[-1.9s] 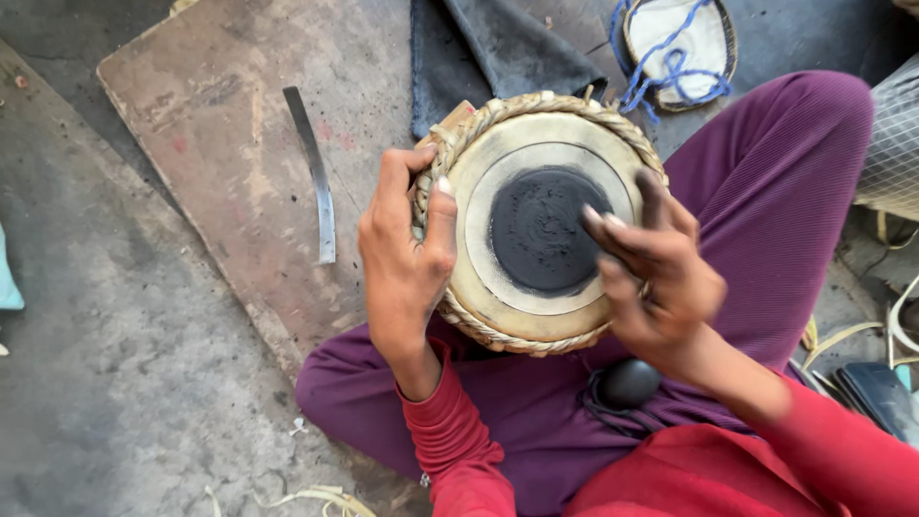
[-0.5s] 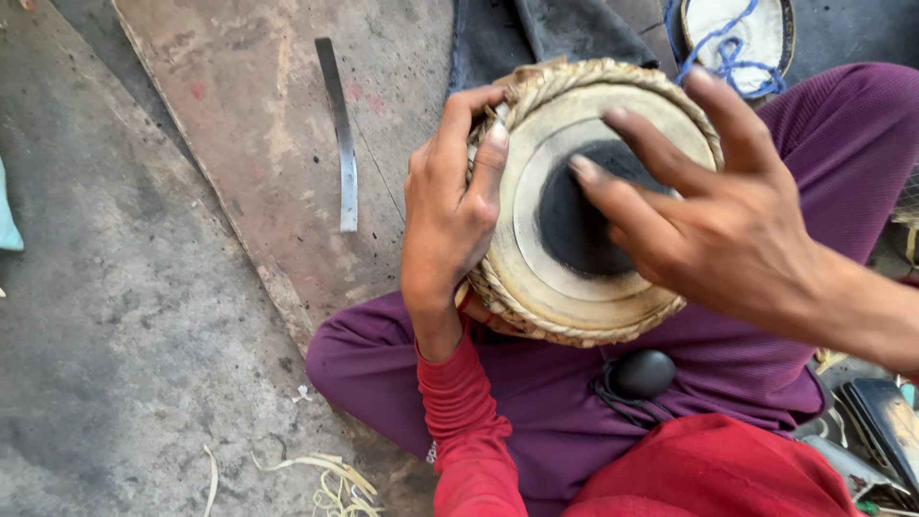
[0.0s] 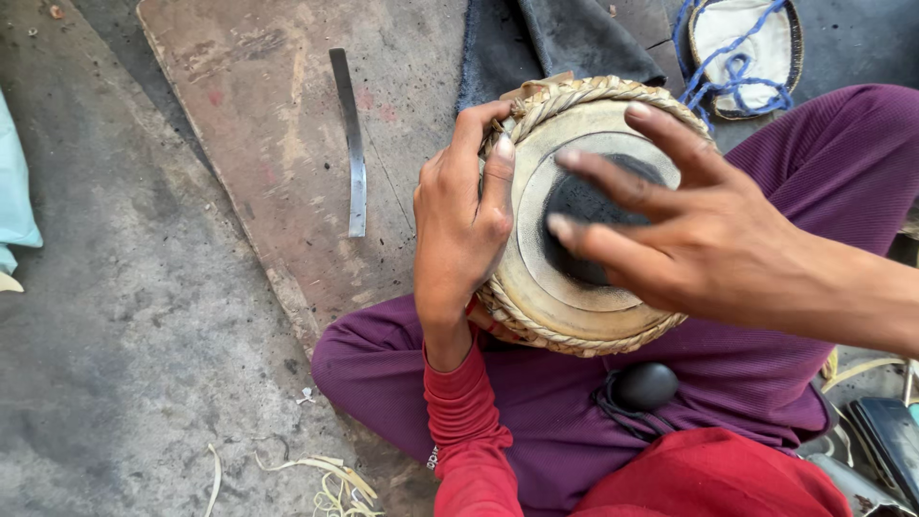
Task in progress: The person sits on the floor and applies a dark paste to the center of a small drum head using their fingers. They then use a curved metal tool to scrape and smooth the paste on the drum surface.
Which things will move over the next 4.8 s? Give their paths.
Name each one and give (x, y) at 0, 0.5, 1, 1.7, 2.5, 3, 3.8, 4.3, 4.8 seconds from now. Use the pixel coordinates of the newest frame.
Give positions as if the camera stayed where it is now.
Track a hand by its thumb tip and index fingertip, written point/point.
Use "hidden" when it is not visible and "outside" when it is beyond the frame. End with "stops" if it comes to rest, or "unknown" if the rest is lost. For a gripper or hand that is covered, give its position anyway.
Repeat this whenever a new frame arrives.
left hand: (503, 141)/(504, 106) (501, 144)/(500, 108) (501, 144)/(502, 111) (499, 146)/(497, 108) (494, 152)/(495, 112) (487, 132)/(470, 101) (521, 143)/(512, 99) (530, 147)/(519, 101) (530, 144)/(520, 101)
right hand: (630, 254)/(587, 236) (633, 293)/(605, 273) (665, 250)/(644, 215) (660, 235)/(638, 198) (655, 214)/(656, 186) (675, 216)/(680, 200) (633, 244)/(586, 235) (650, 277)/(619, 260) (660, 246)/(652, 223)

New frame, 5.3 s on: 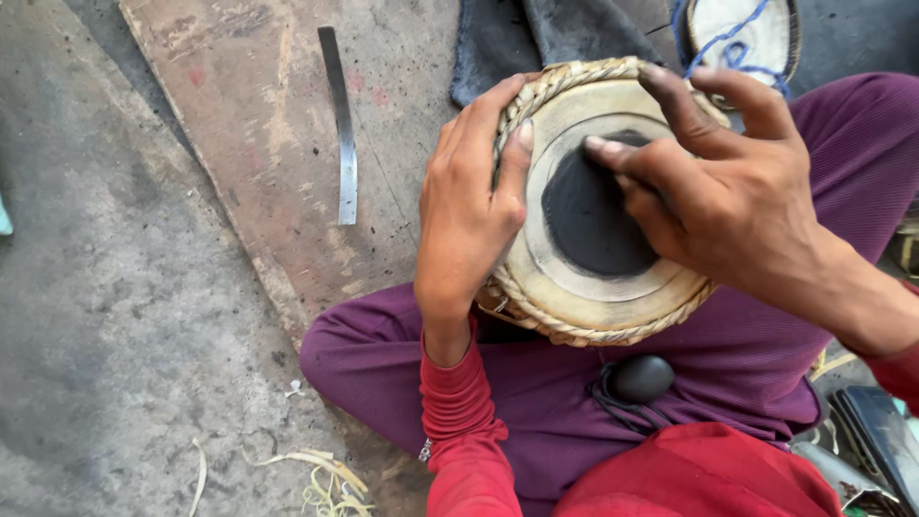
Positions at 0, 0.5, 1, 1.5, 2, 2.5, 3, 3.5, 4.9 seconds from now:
curved metal scraper strip: (343, 125) (343, 125) (343, 125) (343, 125) (343, 125) (343, 125) (343, 125) (343, 125) (337, 96)
left hand: (523, 127)/(516, 79) (521, 126)/(518, 77) (506, 138)/(497, 84) (524, 118)/(507, 67) (522, 122)/(512, 74) (521, 123)/(509, 77) (521, 122)/(509, 78) (519, 126)/(506, 80) (358, 158)/(309, 165)
right hand: (637, 198)/(617, 174) (622, 257)/(591, 236) (655, 223)/(672, 195) (644, 268)/(612, 254) (648, 200)/(609, 168) (621, 264)/(586, 245) (647, 236)/(637, 208) (615, 217)/(585, 198) (624, 297)/(597, 254)

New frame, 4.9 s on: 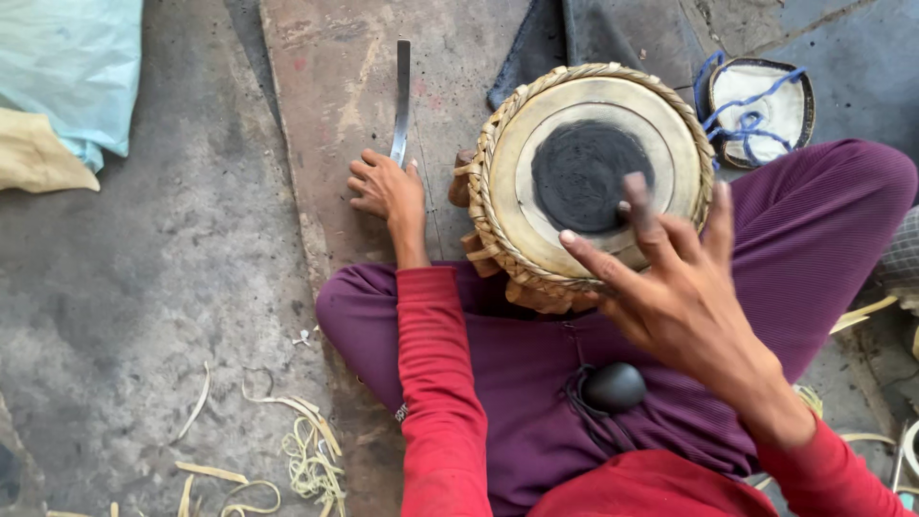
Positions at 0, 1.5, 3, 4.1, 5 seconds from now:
curved metal scraper strip: (402, 108) (741, 329) (770, 190) (592, 121) (585, 158)
left hand: (406, 159)/(365, 155) (612, 389)/(584, 392) (592, 211)/(580, 233) (495, 195)/(509, 146) (522, 270)/(530, 203)
right hand: (603, 294)/(580, 241) (719, 367)/(691, 294) (798, 109)/(778, 103) (690, 148)/(662, 125) (672, 169)/(640, 155)

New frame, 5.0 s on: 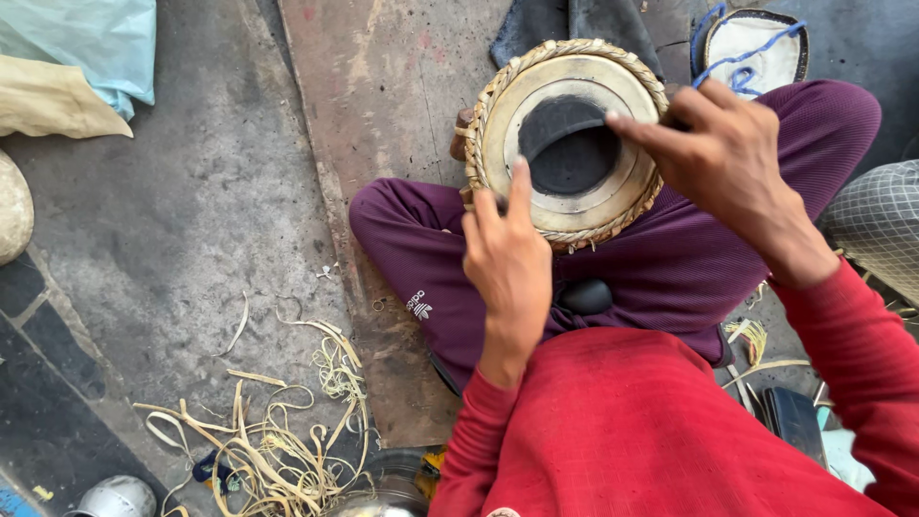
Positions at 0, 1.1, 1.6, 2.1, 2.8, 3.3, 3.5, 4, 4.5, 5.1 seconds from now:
curved metal scraper strip: (563, 132) (616, 149) (712, 116) (656, 141) (432, 175) (483, 167) (472, 166) (457, 168) (423, 178) (416, 187)
dark gray cloth: (572, 22) (572, 22) (572, 22) (572, 22) (573, 4) outside outside outside outside outside
left hand: (512, 222)/(519, 165) (551, 253)/(557, 199) (644, 257)/(645, 188) (630, 245)/(619, 185) (465, 241)/(435, 207) (497, 239)/(486, 206) (489, 238)/(478, 209) (475, 243)/(464, 217) (449, 250)/(435, 226) (445, 255)/(431, 232)
right hand: (645, 137)/(615, 125) (668, 148)/(693, 110) (663, 197)/(732, 121) (723, 12)/outside (559, 26)/(564, 10) (584, 10)/outside (608, 6)/outside outside outside outside

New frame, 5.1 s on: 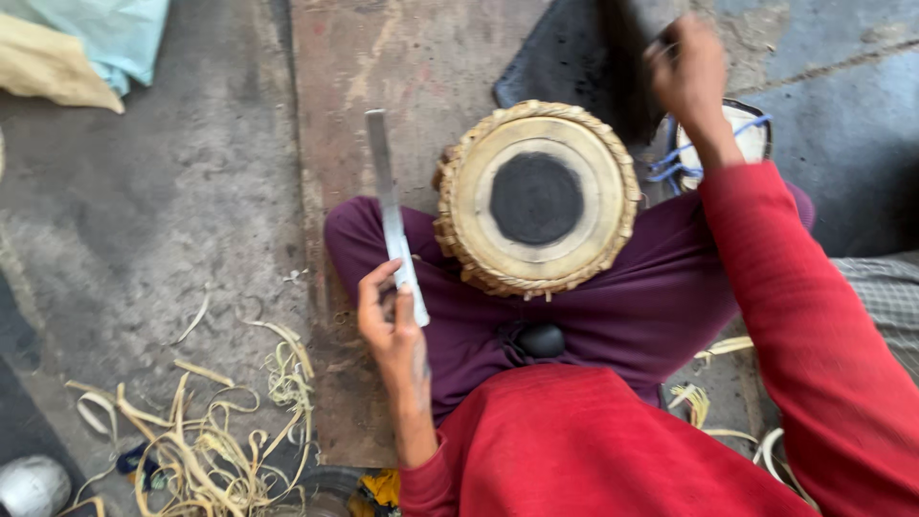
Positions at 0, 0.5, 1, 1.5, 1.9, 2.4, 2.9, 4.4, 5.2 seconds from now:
curved metal scraper strip: (391, 215) (425, 116) hidden hidden hidden (500, 72) (481, 57) hidden hidden
dark gray cloth: (589, 60) (558, 87) stops
left hand: (408, 286)/(398, 261) (429, 167)/(424, 144) (486, 97)/(487, 85) (482, 95)/(482, 90) (483, 94)/(480, 87) (481, 94)/(479, 89) (478, 96)/(477, 92) (484, 90)/(479, 86) (485, 86)/(478, 78)
right hand: (650, 48)/(665, 37) (665, 138)/(651, 96) (553, 234)/(553, 185) (557, 228)/(556, 178) (552, 231)/(549, 182) (561, 231)/(561, 183) (560, 239)/(567, 190) (545, 238)/(539, 192) (548, 248)/(550, 202)

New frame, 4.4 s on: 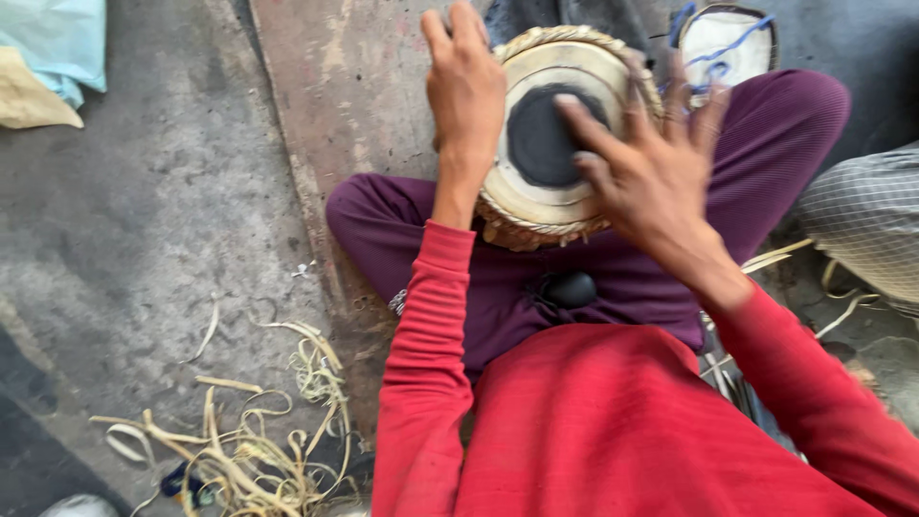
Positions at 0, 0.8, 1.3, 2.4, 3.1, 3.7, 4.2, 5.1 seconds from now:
curved metal scraper strip: hidden hidden hidden outside (495, 1) (490, 6) outside hidden
right hand: (568, 179)/(555, 129) (572, 189)/(568, 138) (580, 170)/(577, 115) (568, 194)/(570, 137) (579, 208)/(572, 157) (572, 207)/(561, 157) (578, 187)/(567, 139) (559, 176)/(547, 122)

